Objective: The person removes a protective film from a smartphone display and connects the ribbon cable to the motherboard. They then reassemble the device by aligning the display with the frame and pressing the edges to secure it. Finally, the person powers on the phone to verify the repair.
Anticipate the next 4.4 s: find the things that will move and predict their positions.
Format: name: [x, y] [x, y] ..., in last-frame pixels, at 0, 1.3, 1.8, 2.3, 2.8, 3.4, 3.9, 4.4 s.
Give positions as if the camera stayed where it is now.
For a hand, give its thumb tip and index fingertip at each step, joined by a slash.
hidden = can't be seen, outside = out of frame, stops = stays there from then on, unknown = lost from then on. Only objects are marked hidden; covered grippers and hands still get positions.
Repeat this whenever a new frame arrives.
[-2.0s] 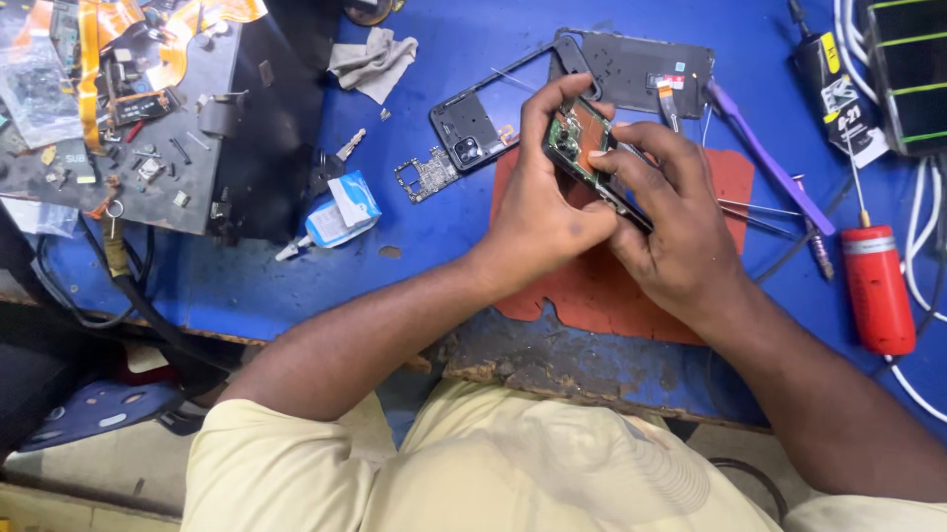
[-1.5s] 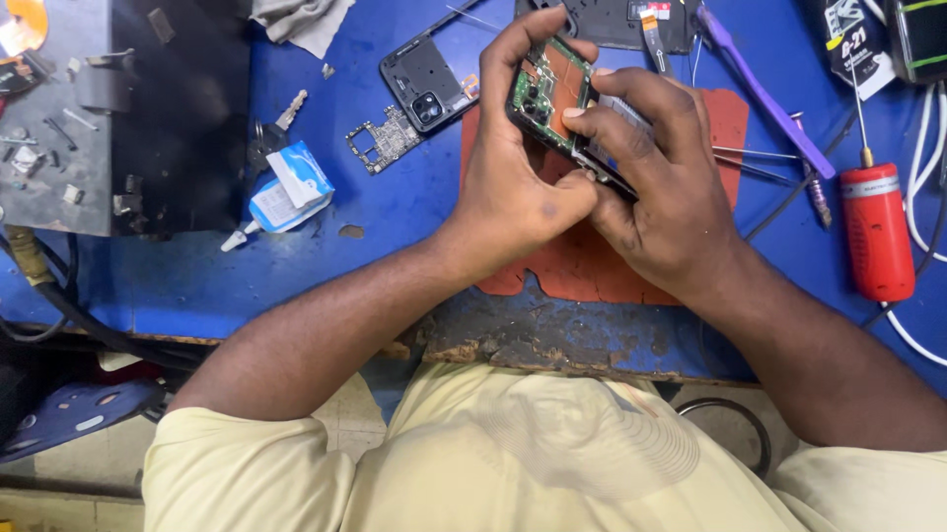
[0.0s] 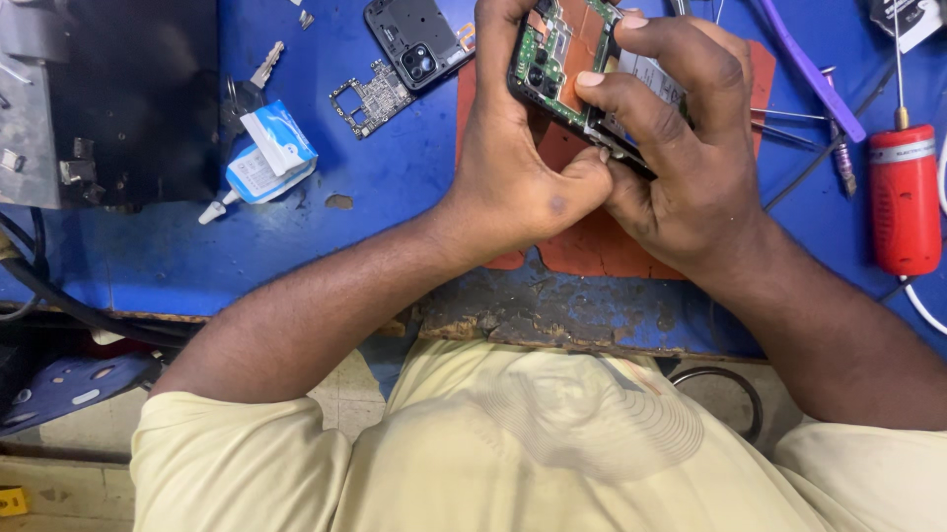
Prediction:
left hand: [590, 151]/[547, 8] [589, 148]/[545, 24] [590, 147]/[543, 27] [593, 147]/[547, 30] [602, 98]/[572, 24] [584, 27]/[574, 30] outside/[580, 1] [569, 12]/[495, 60]
right hand: [568, 154]/[591, 83] [582, 142]/[593, 87] [584, 150]/[595, 87] [584, 148]/[595, 85] [640, 111]/[636, 46] [632, 100]/[633, 56] [636, 111]/[636, 62] [635, 124]/[638, 73]

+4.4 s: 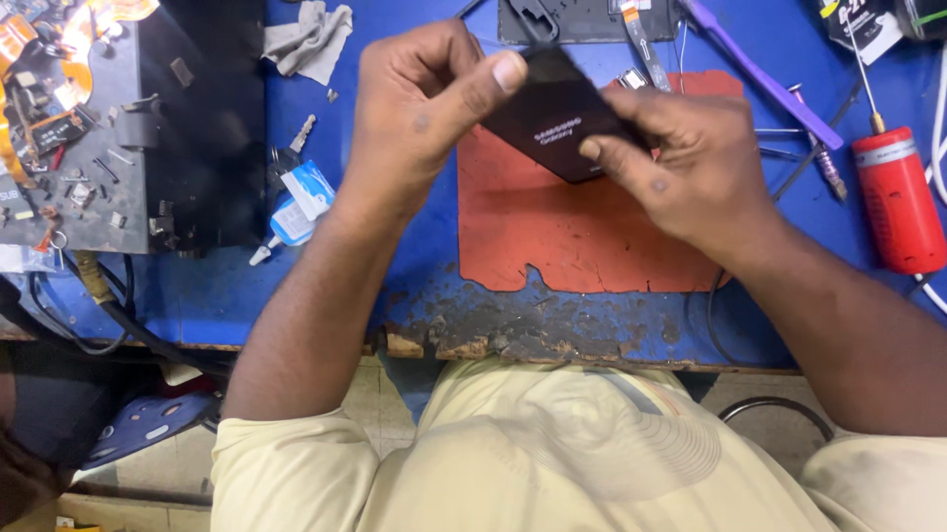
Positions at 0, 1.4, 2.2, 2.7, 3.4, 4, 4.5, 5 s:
black Samsung smartphone with open back: [564, 118] [588, 80] [584, 80] [580, 85] [581, 73] [520, 76] stops
left hand: [508, 67]/[460, 110] [556, 94]/[522, 102] [560, 106]/[555, 69] [556, 115]/[555, 80] [541, 81]/[538, 111] [413, 1]/[450, 52] outside/[443, 24] [414, 7]/[462, 47]
right hand: [592, 145]/[587, 103] [612, 104]/[614, 85] [613, 98]/[615, 85] [627, 94]/[633, 86] [623, 100]/[619, 74] [588, 145]/[568, 109] [593, 144]/[575, 108] [593, 146]/[577, 104]

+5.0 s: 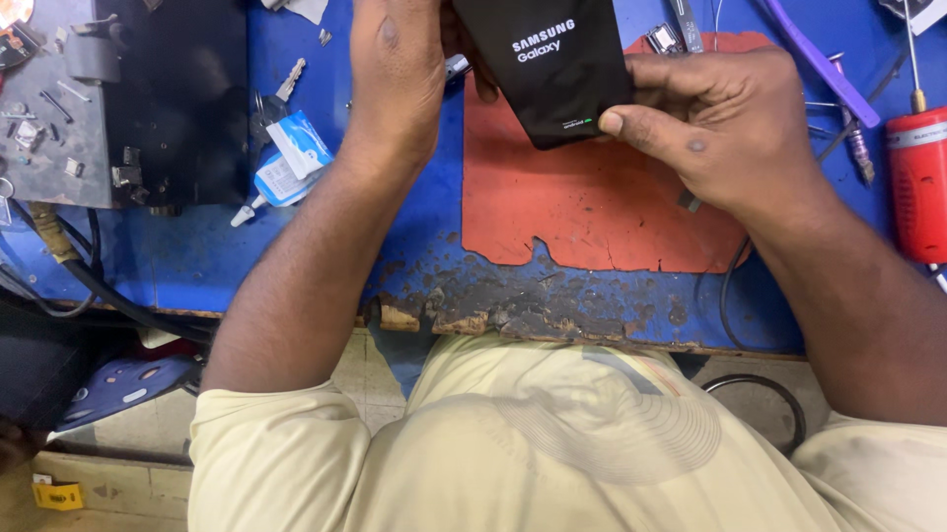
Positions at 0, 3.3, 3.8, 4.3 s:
right hand: [618, 119]/[604, 71] [626, 92]/[624, 54] [628, 99]/[620, 63] [619, 93]/[624, 63]

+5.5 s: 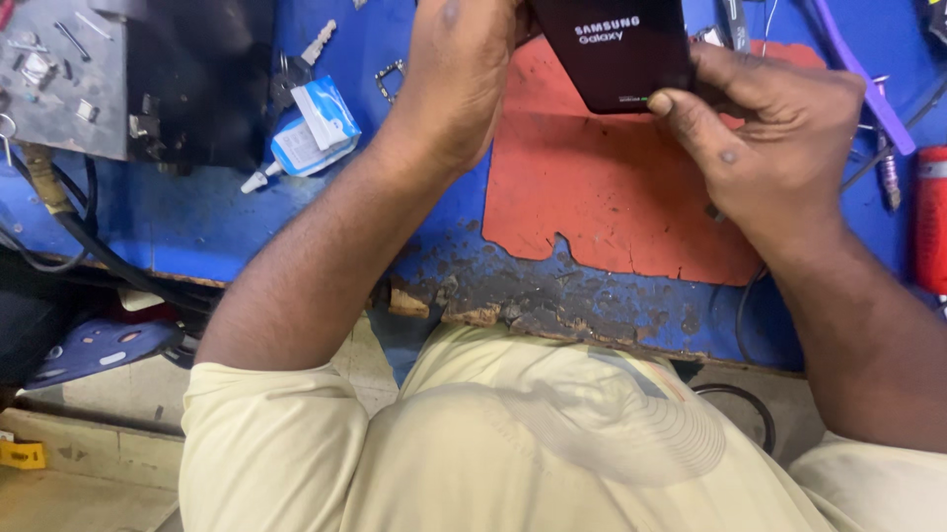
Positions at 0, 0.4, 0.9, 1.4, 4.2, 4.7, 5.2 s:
black Samsung smartphone with open back: [611, 33] [611, 34] [608, 32] [612, 31] [636, 51] stops
right hand: [665, 92]/[674, 47] [669, 97]/[673, 54] [670, 94]/[673, 55] [671, 92]/[672, 50] [673, 79]/[664, 49] [691, 68]/[669, 46] [679, 78]/[663, 47]

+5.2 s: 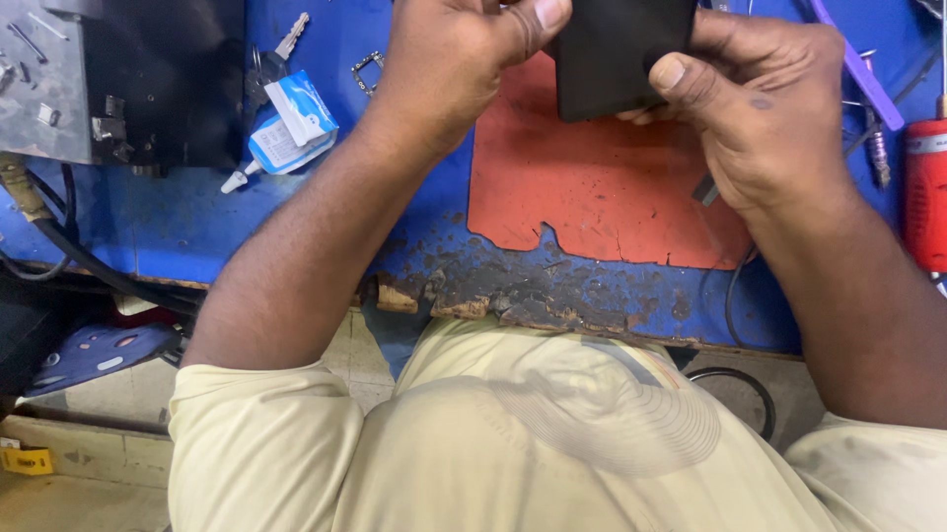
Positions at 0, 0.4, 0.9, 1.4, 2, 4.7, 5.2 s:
black Samsung smartphone with open back: [621, 35] [616, 42] [640, 39] [624, 42] [606, 47] [558, 161] [558, 161]
left hand: [558, 6]/[551, 8] outside [580, 48]/[579, 11] outside/[536, 27] outside unknown
right hand: [658, 64]/[642, 33] [654, 70]/[638, 42] [687, 46]/[672, 45] [670, 62]/[659, 42] [654, 74]/[641, 45] [696, 148]/[692, 126] [704, 128]/[690, 115]

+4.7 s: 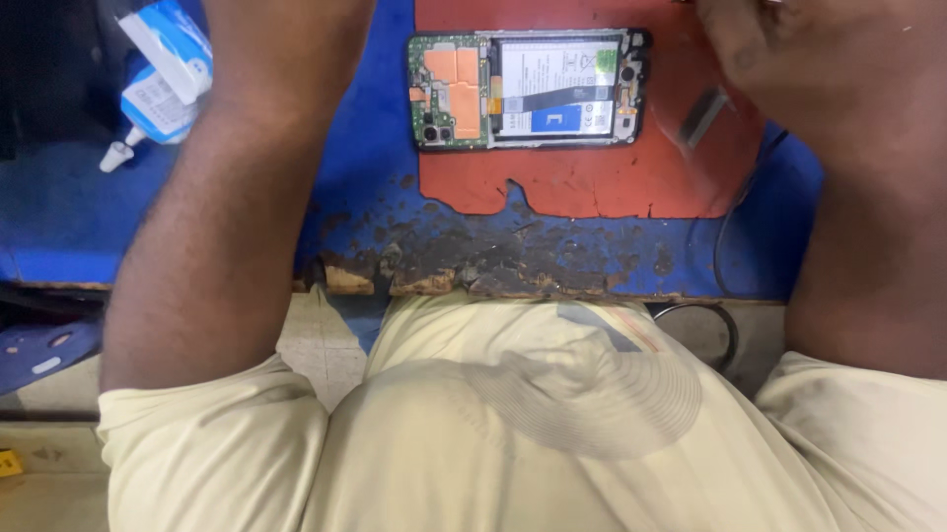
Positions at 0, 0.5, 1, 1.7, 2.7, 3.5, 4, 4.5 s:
black Samsung smartphone with open back: [528, 89] [528, 89] [528, 89] [528, 89] [528, 89] [560, 44] [498, 49] [502, 59]
right hand: [709, 59]/[706, 29] [720, 30]/[704, 13] [656, 44]/[639, 21] [601, 155]/[550, 139] [681, 124]/[660, 100] [667, 195]/[658, 186] [628, 191]/[617, 177] [631, 200]/[618, 180]

